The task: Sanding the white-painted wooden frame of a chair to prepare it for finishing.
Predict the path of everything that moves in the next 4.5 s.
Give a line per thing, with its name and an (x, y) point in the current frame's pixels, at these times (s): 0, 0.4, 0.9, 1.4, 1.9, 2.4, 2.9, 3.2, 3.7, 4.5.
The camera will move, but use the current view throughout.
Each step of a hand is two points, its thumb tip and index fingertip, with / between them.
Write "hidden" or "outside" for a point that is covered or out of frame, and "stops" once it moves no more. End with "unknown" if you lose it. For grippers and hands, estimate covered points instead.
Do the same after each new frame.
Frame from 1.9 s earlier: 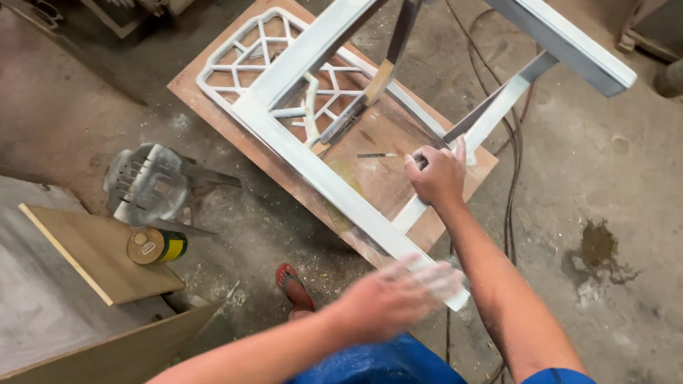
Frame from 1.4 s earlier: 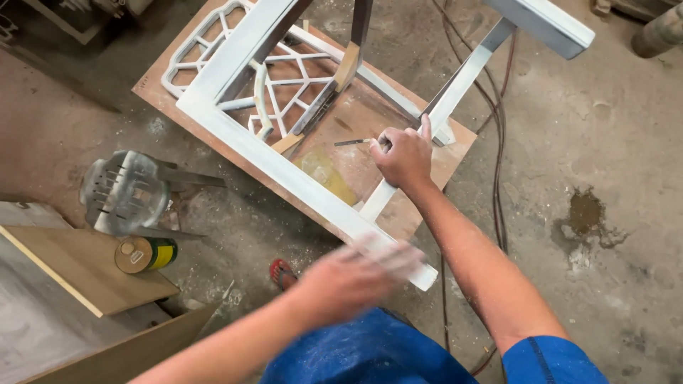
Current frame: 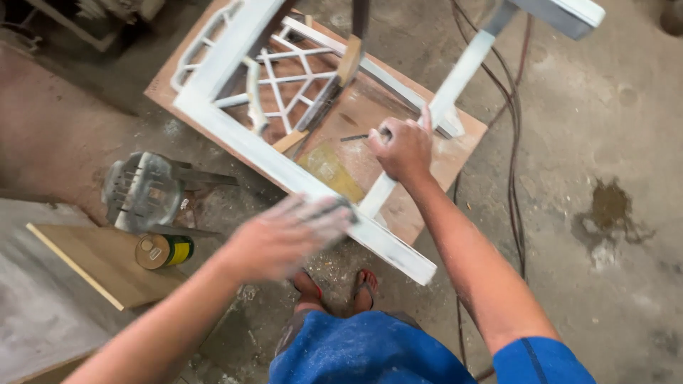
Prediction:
white wooden chair frame: (336, 91) (325, 86) (312, 84) (299, 79) (245, 62) (224, 20) (207, 10) (193, 7) (187, 4) (181, 0)
dark sandpaper piece: (336, 210) (321, 206) (348, 233) (152, 163) (169, 110) (181, 72) (185, 76) (175, 74) (170, 73) (163, 70)
folded sandpaper with pale backing: (385, 134) (385, 132) (382, 131) (372, 129) (370, 128) (221, 115) (220, 106) (220, 109) (216, 108) (223, 109)
left hand: (301, 247)/(352, 234) (308, 227)/(333, 208) (336, 267)/(349, 225) (158, 145)/(164, 122) (287, 218)/(286, 166) (186, 60)/(202, 44) (179, 55)/(210, 61) (166, 51)/(201, 61) (162, 49)/(197, 60) (154, 42)/(193, 56)
right hand: (369, 132)/(379, 134) (364, 133)/(379, 137) (366, 130)/(377, 142) (351, 144)/(361, 124) (345, 130)/(350, 123) (210, 116)/(224, 112) (208, 109)/(227, 111) (206, 113)/(222, 111) (203, 109)/(219, 110) (213, 112)/(227, 112)

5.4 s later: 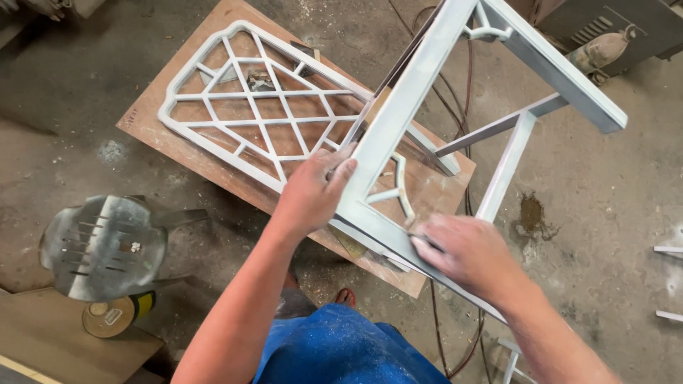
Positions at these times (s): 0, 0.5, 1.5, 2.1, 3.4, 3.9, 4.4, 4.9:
white wooden chair frame: (379, 117) (411, 141) (437, 168) (437, 166) (393, 140) (412, 126) (414, 100) (391, 75)
dark sandpaper piece: (331, 173) (330, 178) hidden hidden (337, 172) (346, 161) (354, 150) (354, 137)
folded sandpaper with pale backing: (429, 241) (498, 288) (513, 308) (546, 322) (376, 219) (608, 310) (481, 202) (410, 157)
left hand: (355, 160)/(352, 152) (360, 166)/(355, 144) (371, 173)/(362, 154) (366, 169)/(357, 151) (360, 165)/(348, 126) (364, 211)/(377, 178) (372, 161)/(365, 123) (377, 141)/(388, 96)
right hand: (415, 243)/(422, 238) (494, 297)/(492, 274) (515, 314)/(512, 306) (543, 327)/(537, 319) (385, 231)/(388, 224) (588, 290)/(589, 294) (473, 212)/(505, 184) (401, 158)/(439, 134)

